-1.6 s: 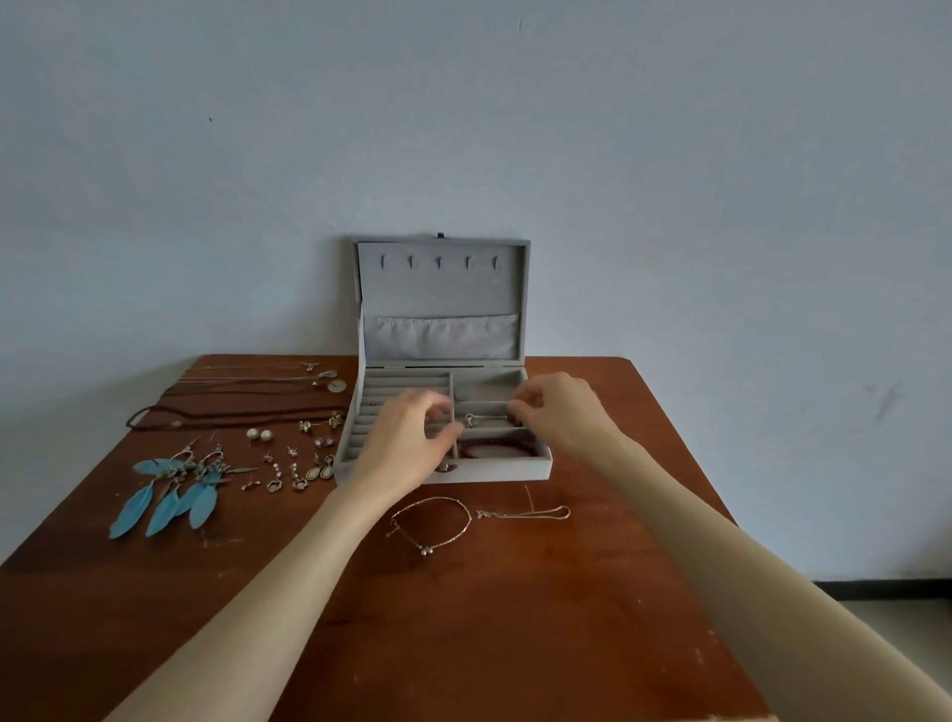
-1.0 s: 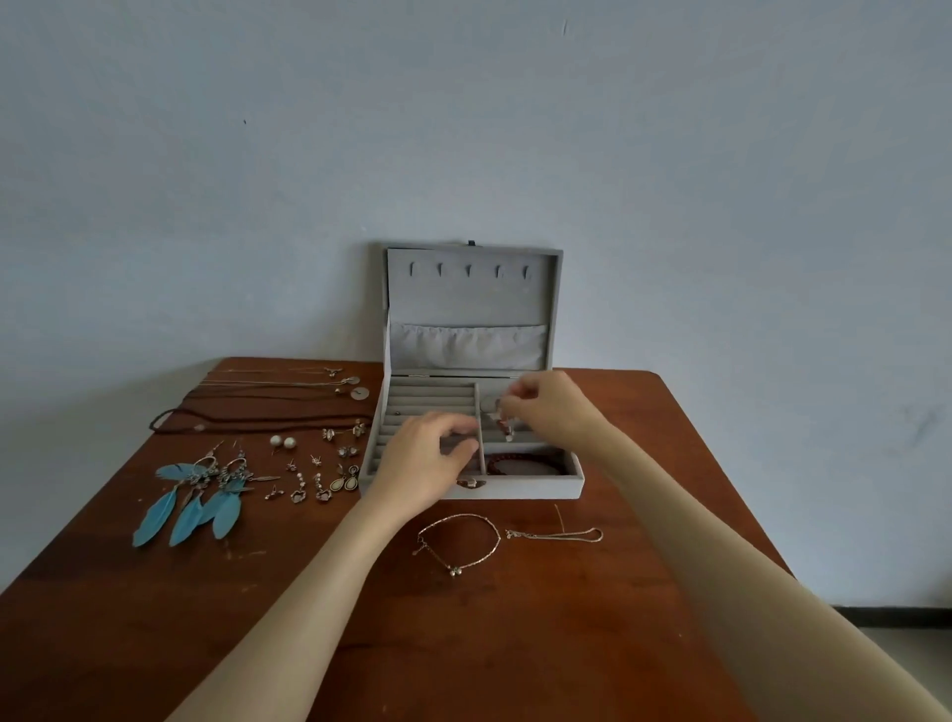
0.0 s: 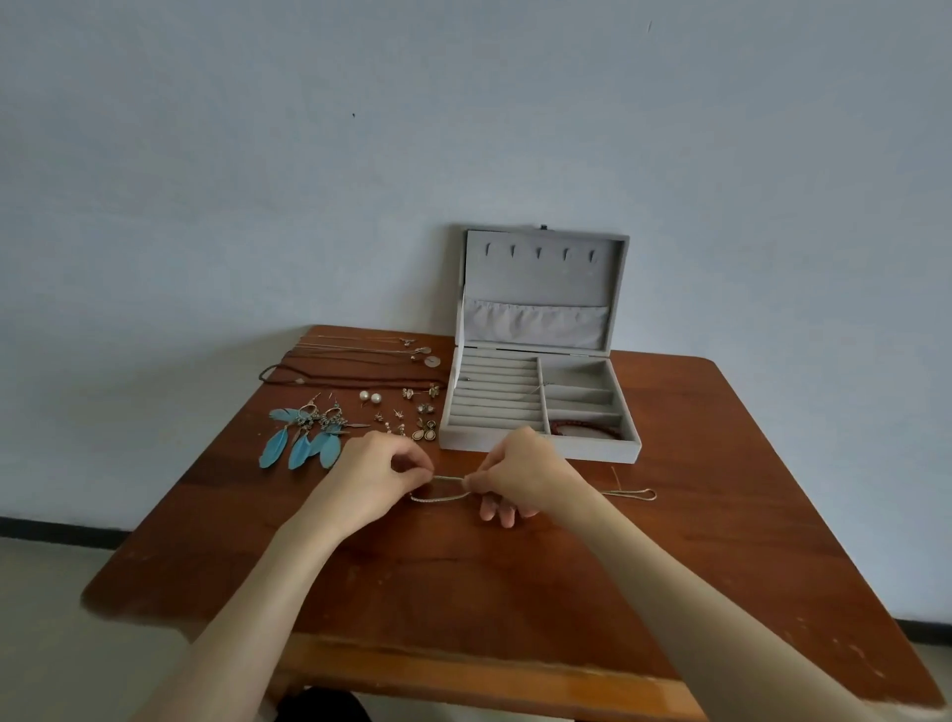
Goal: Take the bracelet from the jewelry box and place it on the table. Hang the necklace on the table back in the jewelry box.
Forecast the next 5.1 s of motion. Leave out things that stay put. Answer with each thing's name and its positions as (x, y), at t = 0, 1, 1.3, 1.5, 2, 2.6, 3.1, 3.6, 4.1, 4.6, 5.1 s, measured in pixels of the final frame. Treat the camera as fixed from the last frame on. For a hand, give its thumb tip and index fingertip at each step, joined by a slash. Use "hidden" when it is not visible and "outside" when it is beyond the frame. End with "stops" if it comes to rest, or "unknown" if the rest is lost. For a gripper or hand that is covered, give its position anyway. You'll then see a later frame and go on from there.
red bead bracelet: (585, 429) (561, 431) (572, 423) (596, 412) (572, 451) (600, 530) (595, 529) (601, 533) (601, 533) hidden hidden
left hand: (435, 464)/(439, 464) (517, 424)/(528, 401) (518, 424)/(528, 403) (545, 435)/(533, 402) (549, 449)/(554, 442) (578, 511)/(589, 503) (578, 506)/(585, 488) (490, 442)/(502, 410) (354, 347)/(367, 327) (346, 326)/(355, 310) (364, 345)/(366, 308)
right hand: (466, 478)/(474, 497) (587, 413)/(588, 416) (582, 417)/(600, 435) (590, 394)/(591, 409) (581, 433)/(582, 428) (626, 521)/(626, 526) (625, 512)/(614, 506) (551, 444)/(539, 441) (413, 328)/(408, 329) (411, 330)/(407, 333) (379, 325)/(381, 332)

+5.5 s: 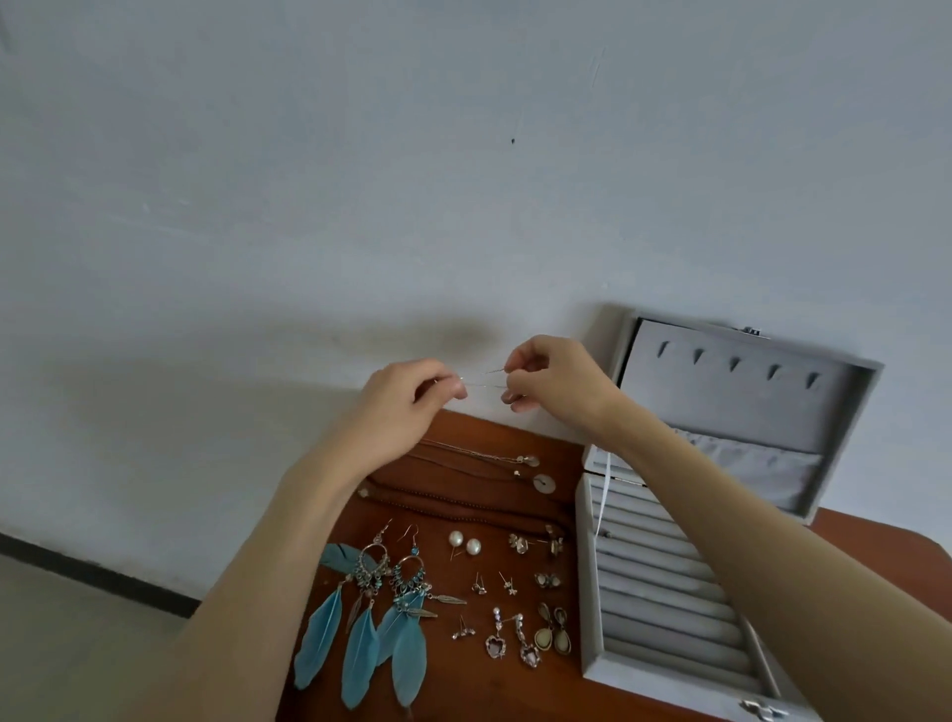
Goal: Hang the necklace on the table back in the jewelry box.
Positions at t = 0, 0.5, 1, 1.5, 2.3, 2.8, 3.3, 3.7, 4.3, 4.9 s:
thin silver necklace with small charm: (483, 378) (499, 453) (704, 434) (703, 365) (670, 382) (664, 410) (665, 402) stops
silver necklace with round pendant: (483, 454) (483, 454) (483, 454) (483, 454) (483, 454) (483, 454) (483, 454) (483, 454) (489, 457) (522, 412)
left hand: (464, 377)/(476, 394) (561, 379)/(551, 393) (686, 408)/(674, 422) (688, 349)/(657, 367) (640, 376)/(643, 407) (628, 450)/(637, 471) (549, 446)/(559, 448) (465, 432)/(470, 426) (466, 432)/(474, 431) (516, 427)/(528, 435)
right hand: (512, 379)/(504, 373) (564, 423)/(505, 438) (690, 438)/(672, 471) (707, 362)/(700, 398) (666, 416)/(658, 436) (659, 455)/(656, 466) (659, 452)/(633, 479) (528, 410)/(506, 415) (518, 457)/(517, 455) (522, 397)/(524, 399)

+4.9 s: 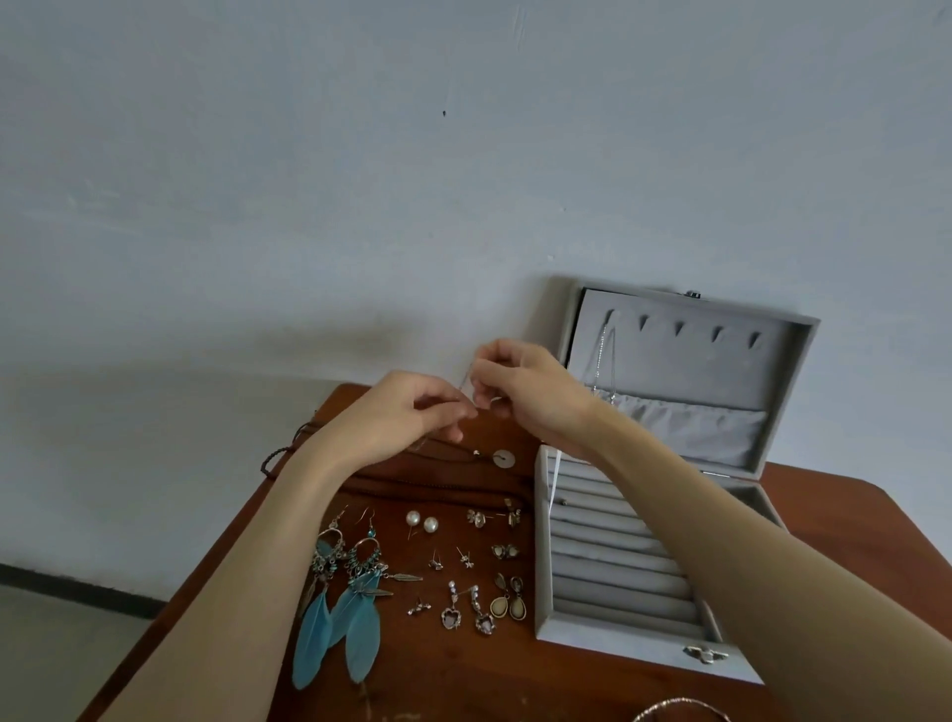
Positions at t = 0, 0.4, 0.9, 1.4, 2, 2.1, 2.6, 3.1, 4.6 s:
silver necklace with round pendant: (469, 389) (525, 386) (682, 385) (705, 307) (665, 363) (660, 372) (653, 379) stops
brown cord necklace with jade disc: (503, 459) (503, 459) (503, 459) (503, 459) (503, 459) (503, 459) (503, 459) (503, 459) (775, 527)
left hand: (469, 405)/(481, 412) (488, 369)/(502, 379) (612, 361)/(614, 377) (646, 294)/(624, 336) (621, 375)/(610, 412) (620, 399)/(610, 431) (572, 451)/(572, 467) (407, 452)/(411, 418) (773, 288)/(788, 325)
right hand: (474, 375)/(473, 375) (548, 397)/(527, 399) (635, 376)/(635, 409) (686, 312)/(710, 361) (666, 388)/(650, 410) (656, 409)/(639, 421) (631, 414)/(632, 444) (478, 450)/(484, 435) (797, 339)/(729, 401)

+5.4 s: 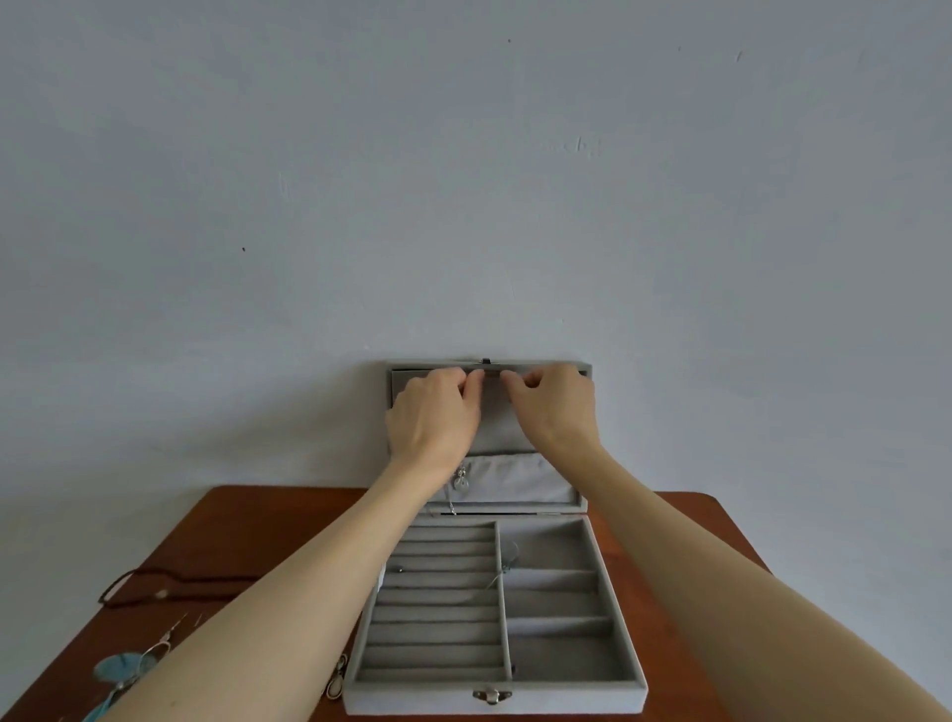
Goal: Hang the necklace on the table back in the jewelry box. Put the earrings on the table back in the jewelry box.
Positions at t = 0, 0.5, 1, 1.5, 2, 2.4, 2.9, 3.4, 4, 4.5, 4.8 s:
brown cord necklace with jade disc: (492, 374) (501, 415) (528, 466) (533, 468) (524, 503) (513, 504) stops
pearl stud earring: (250, 614) (250, 614) (250, 614) (250, 614) (250, 614) (250, 614) (250, 614) (249, 613) (241, 605) (399, 531) (405, 519)
pearl stud earring: (266, 617) (266, 617) (266, 617) (266, 617) (266, 617) (266, 617) (266, 617) (263, 615) (334, 569) (453, 515) (433, 517)
left hand: (476, 361)/(459, 408) (471, 431)/(498, 451) (527, 502)/(536, 532) (547, 507)/(564, 517) (525, 522)/(515, 530) (469, 566)/(482, 528) (228, 596)/(253, 568) (249, 599)/(265, 567) (247, 598)/(259, 584) (399, 528)/(403, 517) (395, 537)/(395, 522)
right hand: (509, 371)/(529, 413) (520, 420)/(509, 443) (536, 461)/(530, 467) (543, 458)/(536, 469) (542, 478)/(535, 490) (514, 527)/(505, 534) (298, 593)/(293, 574) (256, 601)/(267, 585) (337, 569)/(329, 573) (450, 522)/(450, 513) (435, 513)/(432, 504)

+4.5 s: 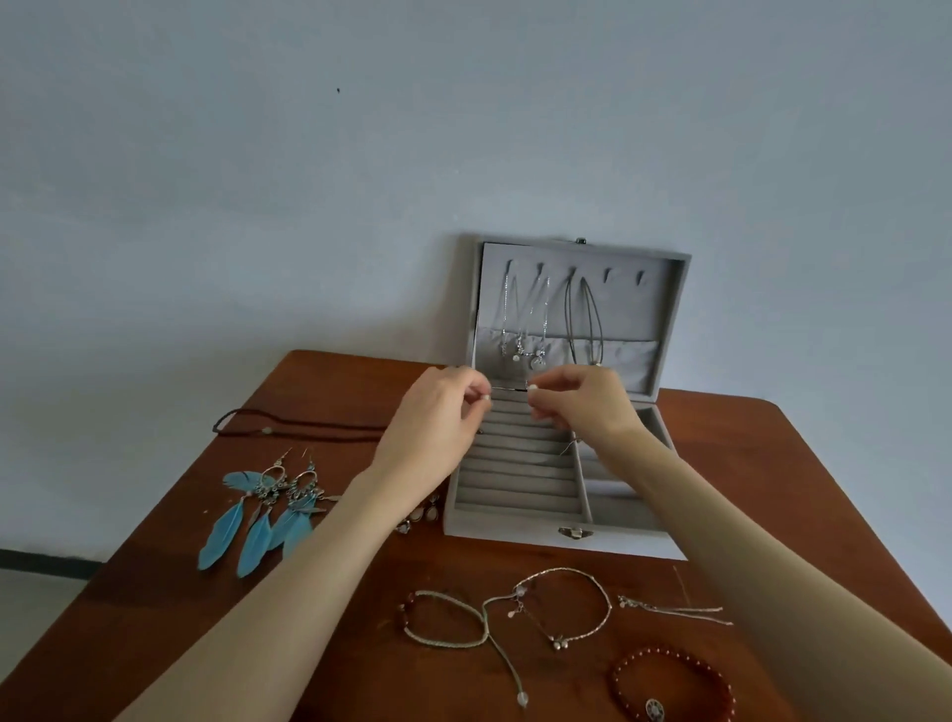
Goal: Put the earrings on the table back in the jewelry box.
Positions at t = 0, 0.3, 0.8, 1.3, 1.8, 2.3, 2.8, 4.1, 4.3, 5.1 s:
pearl stud earring: (533, 389) (510, 390) (495, 396) (494, 398) (490, 403) (489, 406) hidden hidden hidden hidden
ornate metal stud earring: hidden hidden hidden hidden hidden hidden (405, 450) (509, 411) stops
ornate metal stud earring: (437, 447) (437, 447) (437, 447) (437, 447) (437, 447) (437, 447) (436, 443) (539, 404) (531, 417) (519, 413)
left hand: (487, 392)/(489, 384) (474, 405)/(474, 391) (477, 390)/(478, 382) (478, 389)/(474, 381) (477, 388)/(478, 378) (426, 395)/(439, 379) (402, 444)/(410, 420) (516, 392)/(522, 391) (514, 391)/(528, 387) (513, 388)/(519, 389)
right hand: (529, 395)/(528, 388) (512, 386)/(507, 380) (500, 395)/(489, 386) (499, 395)/(489, 387) (500, 397)/(488, 395) (501, 391)/(499, 375) (430, 432)/(426, 414) (538, 390)/(534, 391) (531, 404)/(522, 400) (519, 398)/(524, 397)

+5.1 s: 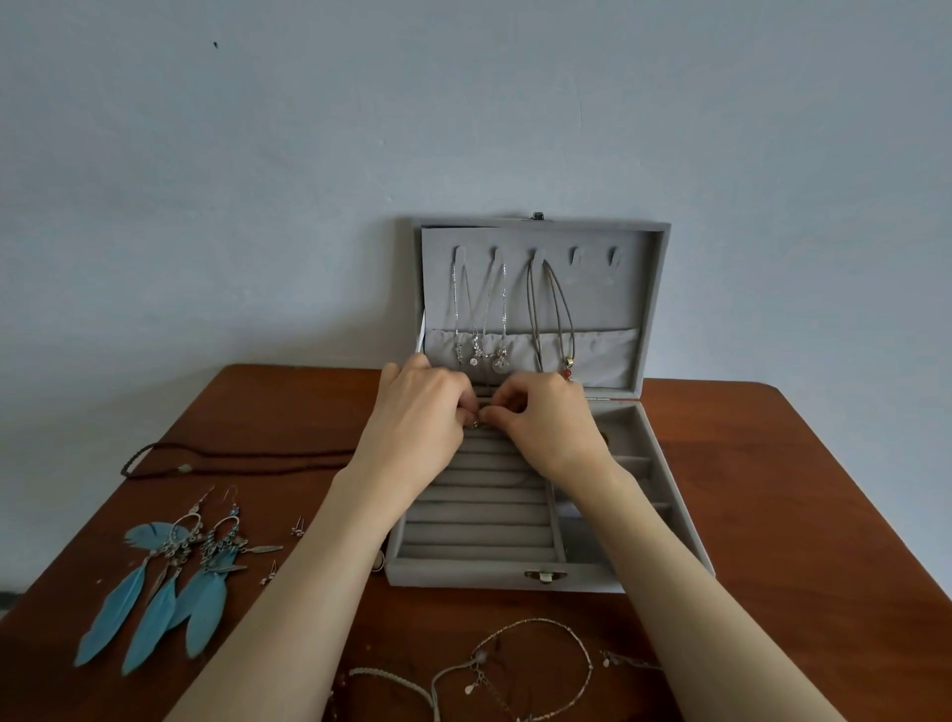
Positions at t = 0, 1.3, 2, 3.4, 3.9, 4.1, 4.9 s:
ornate metal stud earring: (473, 421) hidden hidden hidden hidden hidden (450, 429)
small round stud earring: hidden (363, 507) (498, 411) (518, 414) (512, 421) stops
small round stud earring: hidden (378, 506) (535, 422) (528, 415) stops
left hand: (473, 396)/(481, 396) (369, 497)/(370, 494) (497, 405)/(508, 400) (501, 408)/(507, 405) (492, 407)/(507, 394) (402, 447)/(430, 425) (298, 513)/(299, 509)
right hand: (481, 406)/(488, 405) (369, 478)/(375, 456) (529, 417)/(525, 419) (538, 404)/(526, 401) (540, 412)/(515, 396) (474, 453)/(452, 435) (302, 514)/(303, 503)

